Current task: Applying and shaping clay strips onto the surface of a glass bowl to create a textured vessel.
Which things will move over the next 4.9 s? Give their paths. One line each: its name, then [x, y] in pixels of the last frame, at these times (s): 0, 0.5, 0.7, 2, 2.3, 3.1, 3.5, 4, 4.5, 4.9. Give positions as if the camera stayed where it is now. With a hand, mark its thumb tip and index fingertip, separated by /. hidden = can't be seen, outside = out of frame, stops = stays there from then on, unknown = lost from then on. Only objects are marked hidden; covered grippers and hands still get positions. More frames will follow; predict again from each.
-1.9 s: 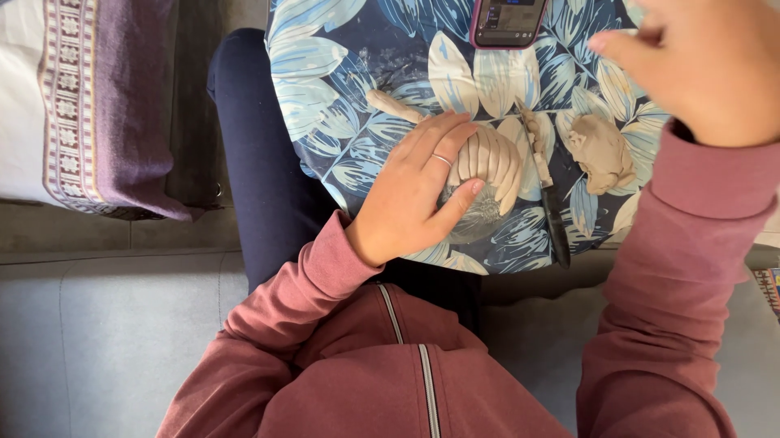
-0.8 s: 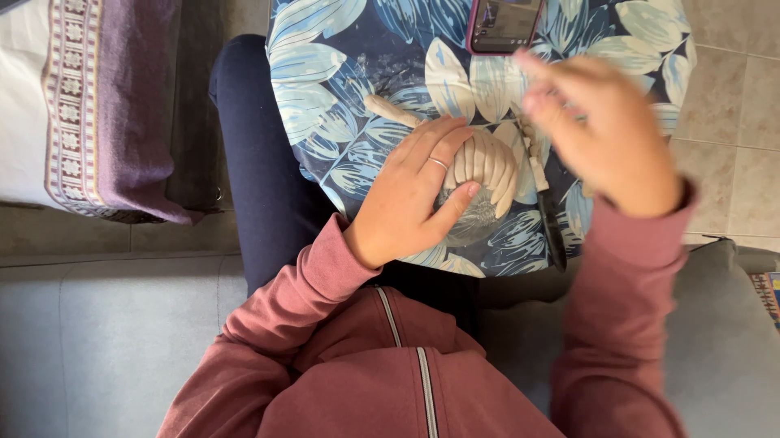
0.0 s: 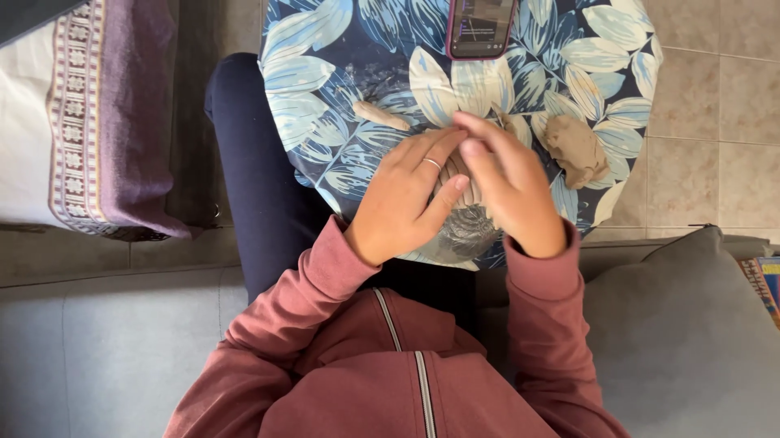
glass bowl with clay strips: [461, 201] [465, 195] [473, 190] [474, 180] [472, 185] [463, 188] stops
left hand: [467, 180]/[467, 130] [486, 195]/[480, 135] [487, 193]/[484, 140] [500, 211]/[484, 130] [474, 199]/[474, 141] [450, 173]/[471, 160] [460, 179]/[463, 144] [469, 200]/[469, 150] [459, 192]/[473, 173] [448, 173]/[466, 157]
right hand: [468, 149]/[454, 115] [486, 175]/[478, 136] [486, 172]/[475, 137] [496, 171]/[474, 144] [499, 173]/[470, 149] [511, 170]/[470, 166] [513, 165]/[465, 151] [497, 171]/[467, 155] [512, 173]/[474, 174] [525, 162]/[466, 164]

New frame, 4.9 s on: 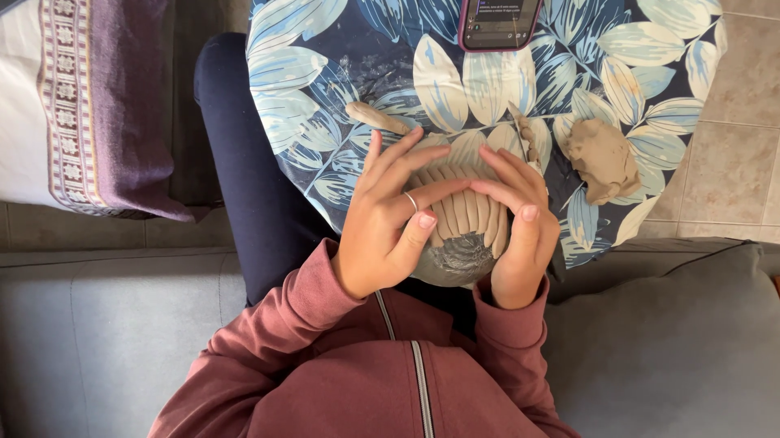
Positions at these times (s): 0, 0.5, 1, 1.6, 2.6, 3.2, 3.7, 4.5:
left hand: [437, 212]/[465, 184] [410, 230]/[453, 184] [431, 223]/[477, 196] [491, 277]/[471, 176] [497, 270]/[477, 173] [495, 269]/[478, 180] [485, 276]/[468, 184] [487, 272]/[467, 170]
right hand: [529, 204]/[466, 189] [592, 226]/[492, 206] [582, 210]/[486, 208] [562, 207]/[478, 213] [549, 227]/[485, 205] [547, 19]/outside [561, 11]/outside [615, 44]/outside

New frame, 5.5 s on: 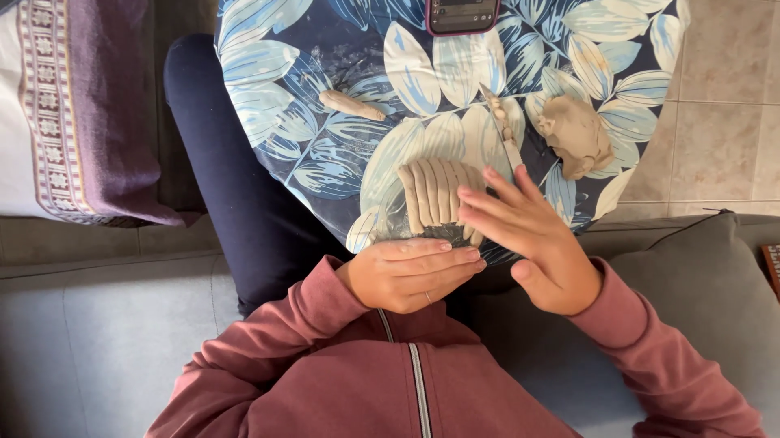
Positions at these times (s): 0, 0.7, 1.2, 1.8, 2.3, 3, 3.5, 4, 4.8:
right hand: [511, 264]/[460, 210] [526, 284]/[490, 203] [512, 272]/[485, 198] [508, 270]/[484, 211] [492, 209]/[465, 131] [498, 223]/[438, 149] [472, 179]/[425, 118] [511, 222]/[450, 188] [575, 219]/[523, 122]

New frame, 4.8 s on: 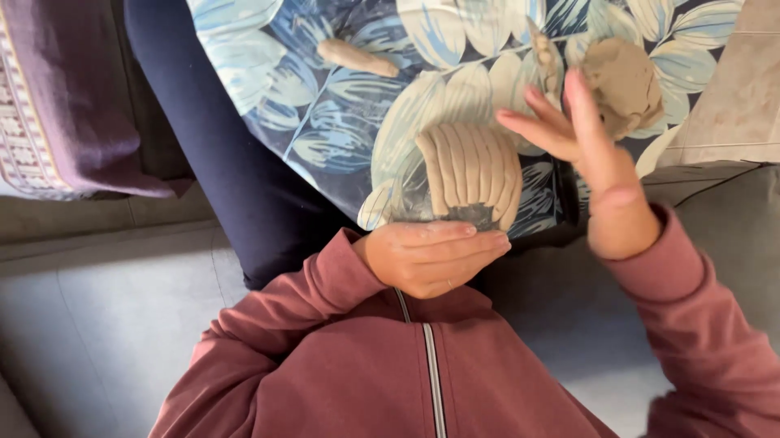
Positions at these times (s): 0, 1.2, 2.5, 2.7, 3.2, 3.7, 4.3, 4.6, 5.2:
glass bowl with clay strips: [458, 189] [459, 190] [471, 190] [482, 229] [406, 182] [401, 168] [408, 201] [405, 193] [421, 205]
left hand: [473, 256]/[502, 240] [476, 253]/[495, 248] [490, 243]/[509, 247] [476, 262]/[494, 245] [329, 144]/[322, 92] [332, 161]/[346, 114] [347, 181]/[347, 121] [354, 168]/[360, 113] [380, 182]/[361, 154]
right hand: [628, 201]/[568, 76] [545, 235]/[551, 134] [582, 196]/[583, 125] [612, 180]/[610, 104] [472, 213]/[489, 96] [427, 272]/[641, 119] [468, 202]/[546, 119] [425, 235]/[548, 142] [464, 227]/[489, 152]

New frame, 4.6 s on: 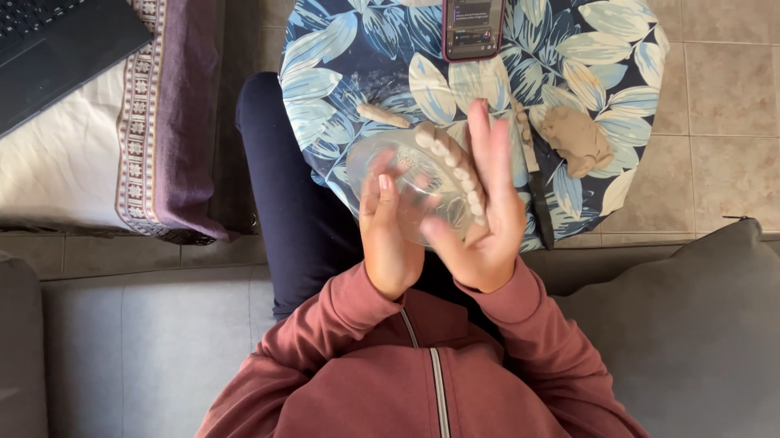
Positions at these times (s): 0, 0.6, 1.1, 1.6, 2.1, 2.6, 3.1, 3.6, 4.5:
glass bowl with clay strips: [418, 183] [429, 195] [439, 166] [441, 167] [455, 166] [451, 171] [451, 165] [458, 155] [458, 155]
left hand: [384, 182]/[389, 152] [402, 199]/[389, 178] [430, 204]/[391, 161] [429, 203]/[393, 157] [432, 207]/[390, 155] [419, 178]/[399, 129] [421, 193]/[397, 142] [411, 195]/[400, 157] [404, 199]/[404, 147]
right hand: [432, 210]/[494, 124] [458, 202]/[469, 149] [469, 158]/[481, 102] [471, 164]/[482, 101] [492, 169]/[496, 103] [484, 166]/[485, 106] [530, 158]/[532, 112] [515, 145]/[513, 91] [406, 199]/[440, 107]

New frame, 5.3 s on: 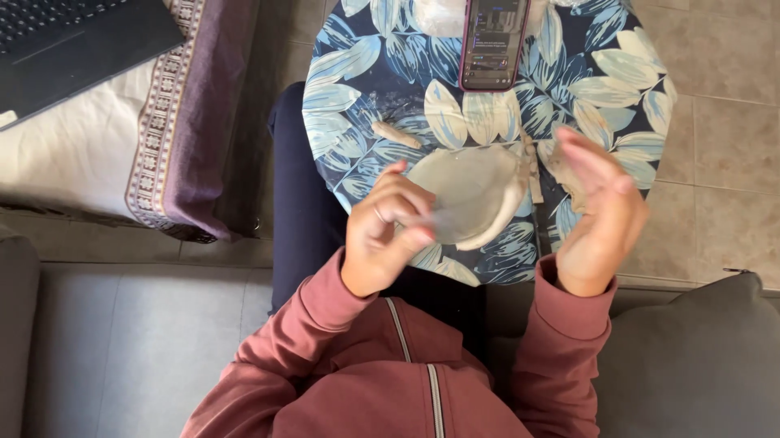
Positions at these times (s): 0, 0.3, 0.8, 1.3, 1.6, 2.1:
glass bowl with clay strips: [463, 195] [476, 211] [468, 184] [476, 191] [466, 186] [466, 186]
large lump of clay: [561, 168] [561, 168] [561, 168] [561, 168] [561, 168] [608, 151]
small clay roll: [396, 135] [396, 135] [396, 135] [396, 135] [396, 135] [412, 149]
left hand: [436, 231]/[417, 237] [409, 195]/[429, 201] [466, 229]/[411, 145] [491, 245]/[445, 159] [408, 170]/[415, 123] [414, 159]/[417, 146]
right hand: [626, 182]/[566, 151] [550, 176]/[513, 160] [527, 160]/[518, 134] [543, 162]/[554, 136] [588, 170]/[628, 130] [581, 170]/[628, 120]

